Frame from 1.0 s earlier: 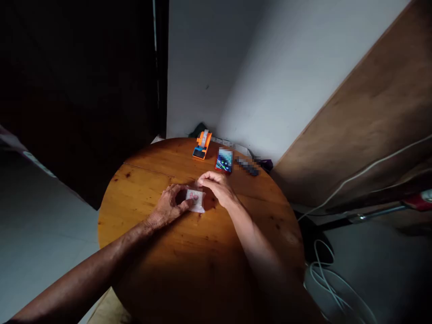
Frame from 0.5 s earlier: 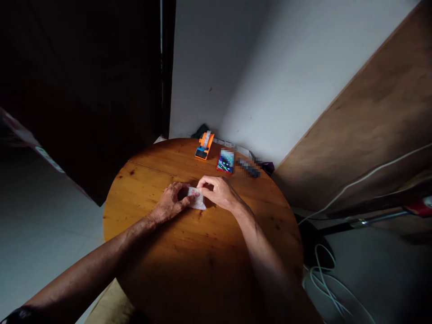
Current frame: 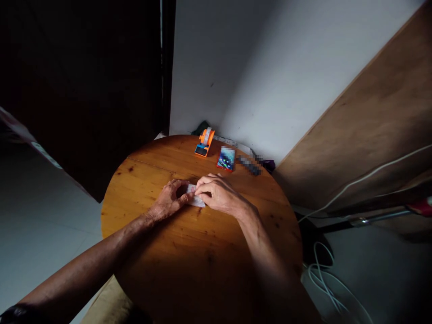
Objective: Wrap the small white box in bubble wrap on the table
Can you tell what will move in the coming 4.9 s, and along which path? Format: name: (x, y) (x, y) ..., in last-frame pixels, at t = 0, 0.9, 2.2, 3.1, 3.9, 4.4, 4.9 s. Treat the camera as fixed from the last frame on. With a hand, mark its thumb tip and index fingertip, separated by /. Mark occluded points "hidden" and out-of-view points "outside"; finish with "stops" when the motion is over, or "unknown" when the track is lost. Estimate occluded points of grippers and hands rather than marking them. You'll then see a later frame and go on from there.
small white box with red print: (194, 195) (194, 195) (194, 194) hidden hidden hidden (183, 202)
bubble wrap sheet: (194, 197) (193, 195) (193, 194) (197, 198) (187, 210) (192, 191) (192, 193)
left hand: (193, 193)/(190, 185) (187, 191)/(192, 187) (184, 188)/(185, 180) (194, 200)/(194, 176) (190, 191)/(192, 185) (177, 178)/(178, 175) (181, 192)/(182, 189)
right hand: (201, 193)/(195, 200) (205, 188)/(200, 189) (202, 197)/(196, 190) (214, 165)/(213, 167) (185, 190)/(196, 196) (209, 184)/(211, 188) (210, 186)/(212, 190)

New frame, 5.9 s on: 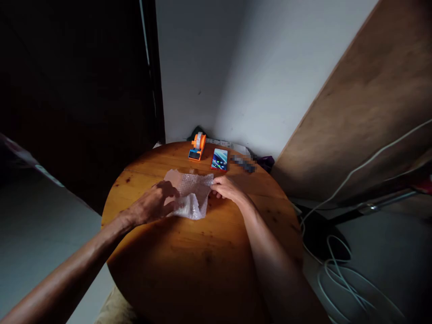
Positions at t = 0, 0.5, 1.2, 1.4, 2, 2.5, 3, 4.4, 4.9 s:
small white box with red print: (185, 205) (185, 205) (183, 204) (186, 202) (238, 204) (243, 200) (243, 200) (220, 188) (184, 202)
bubble wrap sheet: (189, 193) (181, 207) (176, 212) stops
right hand: (212, 189)/(212, 192) (211, 189)/(212, 195) (185, 208)/(181, 197) (188, 205)/(186, 200) (226, 205)/(225, 190) (194, 201)/(193, 189) (197, 200)/(199, 188) (217, 193)/(217, 176) (190, 210)/(187, 190)

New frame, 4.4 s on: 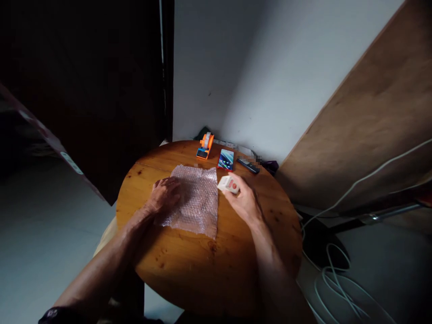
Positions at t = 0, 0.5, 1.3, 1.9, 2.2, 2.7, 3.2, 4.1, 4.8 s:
small white box with red print: (228, 184) (193, 196) (192, 197) (192, 197) (193, 197) (194, 195) (194, 195) hidden hidden
bubble wrap sheet: (191, 200) (191, 200) (191, 200) (191, 200) (193, 201) (196, 189) (196, 187) (192, 185) (187, 185)
left hand: (176, 194)/(180, 185) (178, 196)/(183, 186) (177, 196)/(182, 186) (177, 199)/(181, 190) (173, 230)/(182, 221) (181, 195)/(182, 197) (188, 191)/(185, 191) (190, 193)/(189, 190) (170, 193)/(165, 185)
right hand: (225, 190)/(226, 174) (198, 204)/(196, 185) (198, 206)/(197, 185) (199, 203)/(199, 185) (197, 205)/(196, 185) (207, 198)/(205, 182) (207, 194)/(209, 183) (193, 204)/(192, 201) (189, 204)/(184, 195)

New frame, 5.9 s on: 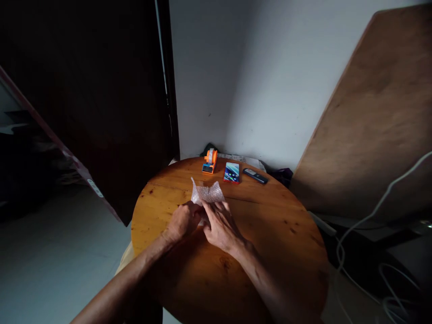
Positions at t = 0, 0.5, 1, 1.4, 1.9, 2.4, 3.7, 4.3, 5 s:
bubble wrap sheet: (205, 197) (210, 207) (210, 207) (211, 205) (208, 204) (203, 201) stops
left hand: (196, 215)/(204, 215) (198, 216)/(204, 215) (200, 214)/(206, 210) (200, 215)/(205, 213) (200, 215)/(205, 214) (200, 216)/(205, 218) (198, 215)/(201, 205) (199, 215)/(205, 208) (200, 216)/(205, 208)
right hand: (208, 222)/(199, 202) (218, 210)/(227, 196) (215, 212)/(210, 198) (218, 214)/(224, 218) (216, 212)/(216, 198) (205, 204)/(211, 189) (210, 203)/(200, 193) (206, 191)/(206, 184) (211, 182)/(211, 175)

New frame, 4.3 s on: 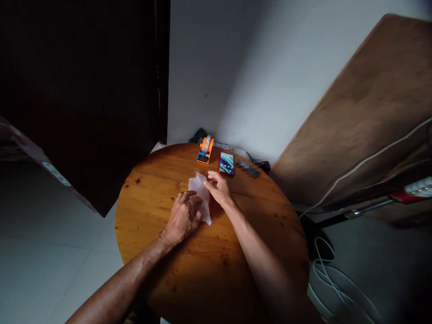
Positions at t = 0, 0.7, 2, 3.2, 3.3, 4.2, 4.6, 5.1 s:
bubble wrap sheet: (200, 195) (200, 196) (201, 200) (203, 212) (203, 212) stops
left hand: (198, 209)/(203, 202) (198, 210)/(204, 201) (196, 208)/(194, 199) (202, 216)/(201, 209) (201, 214)/(199, 206) (200, 212)/(198, 197) (203, 216)/(199, 194) (205, 214)/(200, 195)
right hand: (203, 181)/(203, 174) (211, 173)/(210, 165) (204, 199)/(203, 199) (205, 213)/(201, 212) (205, 211)/(201, 210) (206, 209)/(200, 202) (211, 206)/(205, 196) (207, 201)/(207, 206)

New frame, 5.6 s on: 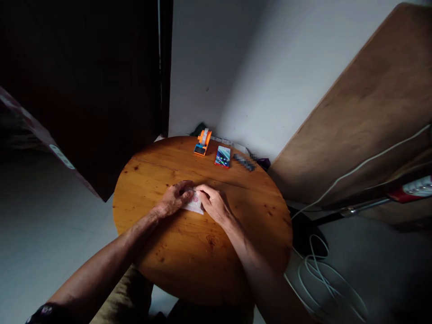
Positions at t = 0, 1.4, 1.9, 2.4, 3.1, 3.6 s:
left hand: (193, 193)/(193, 183) (191, 190)/(190, 184) (192, 192)/(191, 183) (192, 193)/(191, 182) (178, 180)/(176, 175) (148, 188)/(147, 179)
right hand: (199, 191)/(193, 194) (206, 190)/(202, 189) (199, 199)/(196, 196) (199, 197)/(195, 198) (212, 183)/(209, 183) (208, 184)/(207, 184)

